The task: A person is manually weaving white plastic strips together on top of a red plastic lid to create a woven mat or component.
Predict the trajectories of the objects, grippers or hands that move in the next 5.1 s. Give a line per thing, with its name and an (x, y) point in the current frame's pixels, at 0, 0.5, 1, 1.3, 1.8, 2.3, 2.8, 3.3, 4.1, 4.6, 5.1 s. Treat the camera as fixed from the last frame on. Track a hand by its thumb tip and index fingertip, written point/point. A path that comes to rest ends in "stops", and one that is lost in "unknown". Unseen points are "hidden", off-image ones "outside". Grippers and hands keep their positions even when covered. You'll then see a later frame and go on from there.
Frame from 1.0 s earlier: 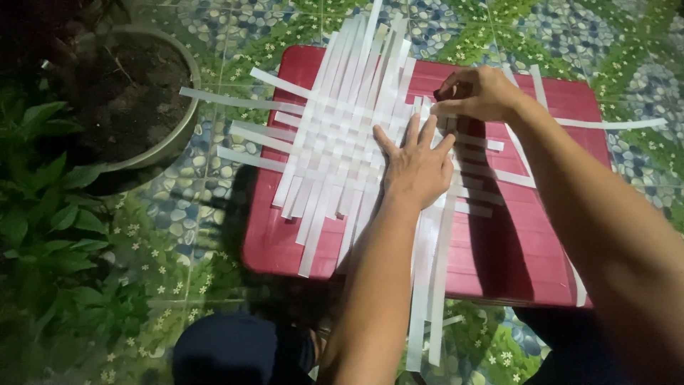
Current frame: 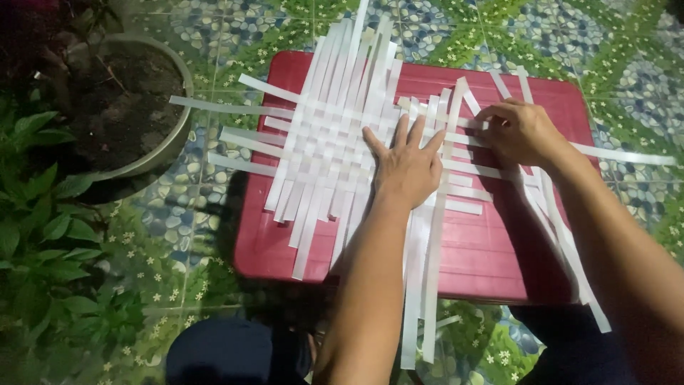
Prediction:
long white plastic strip: (462, 123) (447, 125) (441, 121) (445, 122) (442, 119) (440, 117) (436, 118) stops
left hand: (435, 156)/(444, 131) (422, 172)/(423, 173) (418, 169)/(422, 176) (409, 167)/(425, 170) (412, 166)/(437, 147) (416, 167)/(422, 180) (416, 166)/(422, 178) (419, 166)/(422, 176) (413, 163)/(425, 178) (411, 163)/(437, 137) (414, 164)/(426, 170)
right hand: (476, 129)/(480, 124) (415, 99)/(409, 91) (405, 102)/(403, 97) (407, 94)/(410, 94) (401, 102)/(408, 102) (406, 97)/(403, 99) (404, 106)/(398, 89) (399, 100)/(395, 87) (404, 100)/(403, 73) (410, 98)/(395, 77) (407, 97)/(400, 86)

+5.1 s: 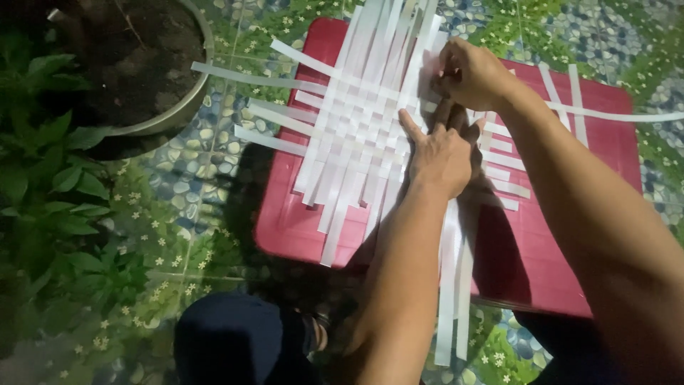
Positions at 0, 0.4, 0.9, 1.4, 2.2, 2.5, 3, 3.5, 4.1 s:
long white plastic strip: (476, 105) (474, 105) (474, 107) (465, 105) (470, 102) (466, 100) (464, 97) (461, 90) (456, 89)
left hand: (448, 155)/(458, 164) (453, 159)/(456, 168) (450, 157)/(456, 171) (454, 154)/(484, 113) (436, 122)/(429, 94) (438, 149)/(421, 116) (445, 160)/(429, 119) (442, 160)/(427, 126) (437, 162)/(427, 136)
right hand: (449, 82)/(443, 69) (454, 76)/(451, 65) (448, 78)/(450, 66) (429, 86)/(429, 73) (427, 87)/(422, 82) (423, 91)/(420, 79) (425, 88)/(420, 76) (422, 84)/(419, 70) (416, 64)/(426, 27)

